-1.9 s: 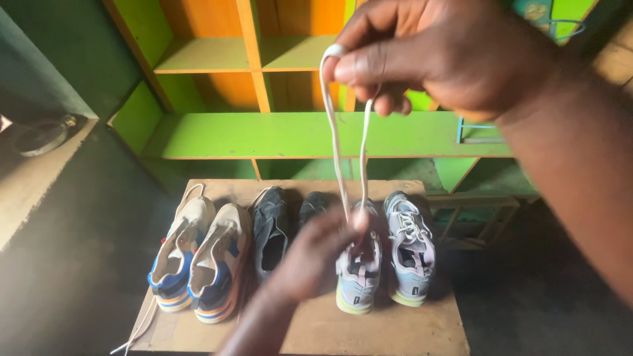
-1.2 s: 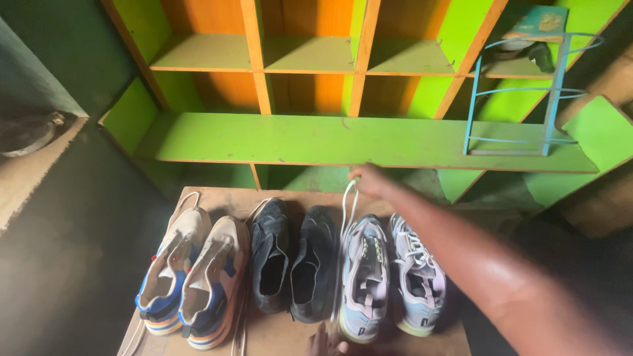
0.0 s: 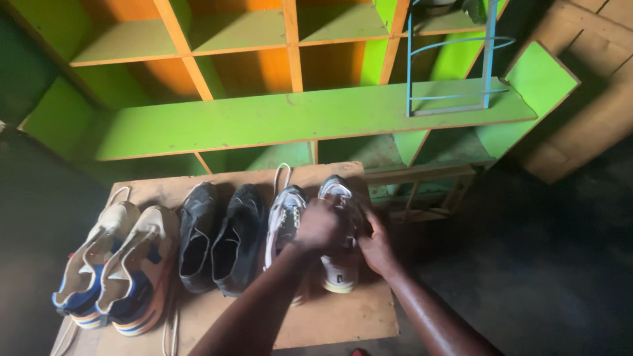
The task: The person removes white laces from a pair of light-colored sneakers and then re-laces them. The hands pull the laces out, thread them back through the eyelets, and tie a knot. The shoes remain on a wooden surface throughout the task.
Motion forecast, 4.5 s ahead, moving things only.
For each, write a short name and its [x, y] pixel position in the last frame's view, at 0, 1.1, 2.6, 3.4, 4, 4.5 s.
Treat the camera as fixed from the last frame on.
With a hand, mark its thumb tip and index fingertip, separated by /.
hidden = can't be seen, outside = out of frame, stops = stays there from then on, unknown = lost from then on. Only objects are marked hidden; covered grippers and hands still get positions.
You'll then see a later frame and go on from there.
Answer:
white shoelace: [341, 205] [359, 212] [339, 202] [286, 210] [302, 215] [345, 206]
left hand: [347, 230]/[341, 210] [314, 238]/[308, 216] [327, 229]/[322, 201] [346, 228]/[348, 211] [272, 200]/[243, 182] [315, 231]/[313, 222]
right hand: [356, 231]/[360, 208] [374, 203]/[377, 193] [357, 219]/[359, 206] [358, 223]/[359, 209] [350, 226]/[342, 213] [355, 204]/[358, 201]

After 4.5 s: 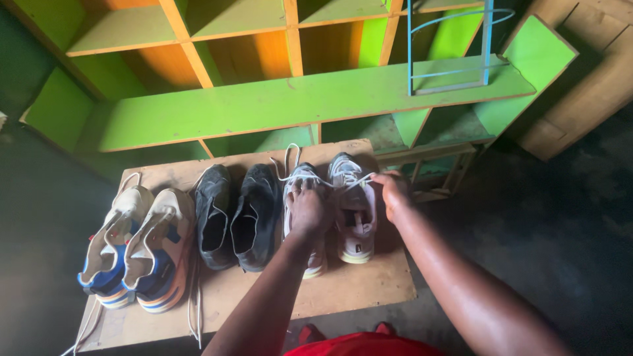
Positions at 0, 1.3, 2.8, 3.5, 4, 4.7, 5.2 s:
white shoelace: [356, 180] [365, 187] [298, 178] [325, 174] [311, 172] [339, 168] [295, 170]
left hand: [335, 198]/[330, 192] [337, 198]/[329, 175] [354, 187]/[354, 169] [340, 197]/[325, 184] [332, 190]/[322, 182] [333, 189]/[322, 179] [356, 200]/[355, 167]
right hand: [369, 175]/[371, 172] [381, 171]/[389, 161] [364, 192]/[361, 179] [356, 178]/[353, 175] [348, 180]/[340, 178] [362, 156]/[362, 154] [363, 193]/[366, 175]

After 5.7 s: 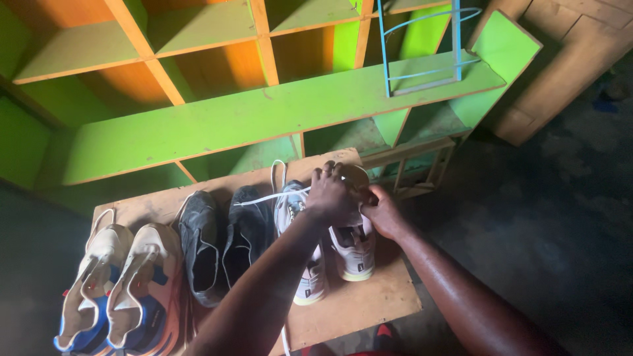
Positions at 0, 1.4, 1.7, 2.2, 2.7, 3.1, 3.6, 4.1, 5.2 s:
white shoelace: [282, 195] [320, 186] [314, 189] [331, 181] [360, 186] [269, 182] [268, 179] [328, 170] [307, 186]
left hand: [353, 207]/[349, 187] [332, 214]/[321, 200] [323, 214]/[319, 207] [326, 204]/[314, 201] [325, 214]/[309, 192] [346, 208]/[344, 182] [327, 178]/[324, 179] [345, 181]/[341, 177] [292, 159]/[300, 167]
right hand: [359, 208]/[359, 189] [346, 182]/[348, 181] [338, 192]/[334, 187] [345, 181]/[343, 173] [388, 156]/[389, 156] [351, 208]/[348, 193] [350, 193]/[347, 172] [331, 162]/[332, 166] [345, 193]/[345, 175]

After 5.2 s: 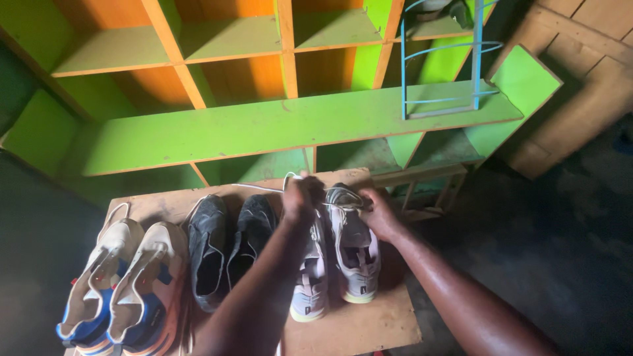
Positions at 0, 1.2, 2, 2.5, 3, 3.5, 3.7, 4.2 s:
white shoelace: [321, 201] [326, 195] [352, 195] [375, 228] [365, 223] [339, 216] [340, 211] [339, 207]
left hand: [309, 173]/[316, 181] [335, 228]/[330, 224] [336, 240]/[323, 208] [358, 215]/[358, 198] [330, 180]/[336, 180] [299, 181]/[286, 169] [336, 179]/[339, 179] [334, 205]/[334, 198]
right hand: [359, 211]/[359, 193] [350, 218]/[343, 210] [369, 173]/[367, 175] [386, 214]/[375, 217] [367, 216]/[365, 210] [351, 201]/[353, 203] [349, 194]/[351, 194] [345, 196]/[347, 196]

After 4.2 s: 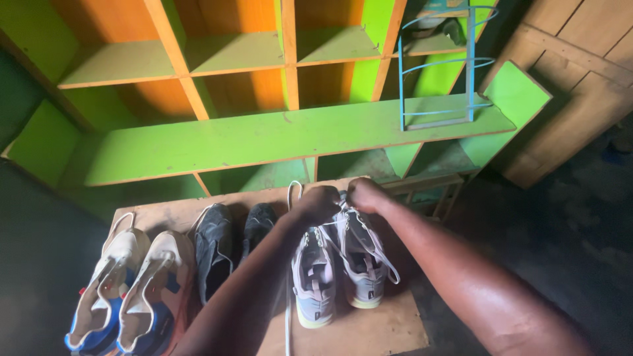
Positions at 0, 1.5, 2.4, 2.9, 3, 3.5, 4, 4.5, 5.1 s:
white shoelace: [342, 212] [350, 178] [356, 202] [361, 197] [365, 195] [358, 194] [407, 221] [356, 191] [361, 172]
left hand: [338, 210]/[338, 203] [349, 205]/[349, 200] [349, 222]/[339, 230] [342, 224]/[333, 228] [342, 226]/[334, 229] [340, 244]/[334, 234] [357, 204]/[359, 194] [356, 178]/[350, 174] [342, 133]/[352, 140]
right hand: [347, 201]/[350, 201] [349, 172]/[346, 171] [371, 189]/[371, 188] [374, 181]/[374, 177] [381, 178]/[382, 171] [373, 175]/[372, 179] [416, 200]/[403, 207] [366, 200]/[365, 199] [355, 193]/[351, 195]

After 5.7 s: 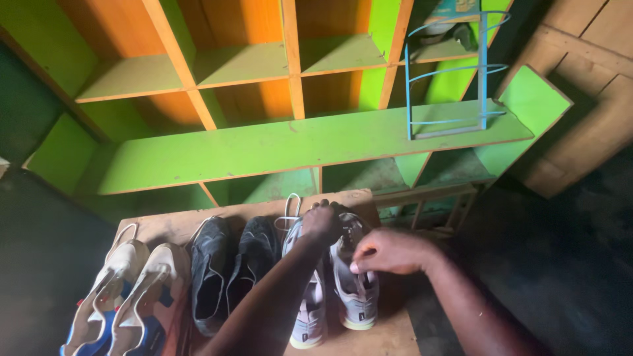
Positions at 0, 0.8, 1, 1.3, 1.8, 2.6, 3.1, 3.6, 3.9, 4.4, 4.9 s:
white shoelace: [350, 232] [328, 201] [315, 186] [331, 181] [327, 266] [349, 176] [365, 168] [348, 330] [353, 275] stops
left hand: [342, 225]/[339, 211] [337, 208]/[333, 208] [327, 186]/[333, 187] [331, 218]/[330, 215] [327, 216]/[322, 218] [329, 174]/[332, 180] [294, 201]/[307, 210] [314, 222]/[323, 212] [307, 269]/[307, 236] outside outside
right hand: [356, 263]/[358, 264] [328, 192]/[327, 191] [333, 203]/[329, 194] [342, 162]/[334, 167] [354, 251]/[338, 237] [349, 183]/[344, 176] [424, 197]/[408, 179] [383, 343]/[375, 329] [367, 282]/[364, 260] outside outside

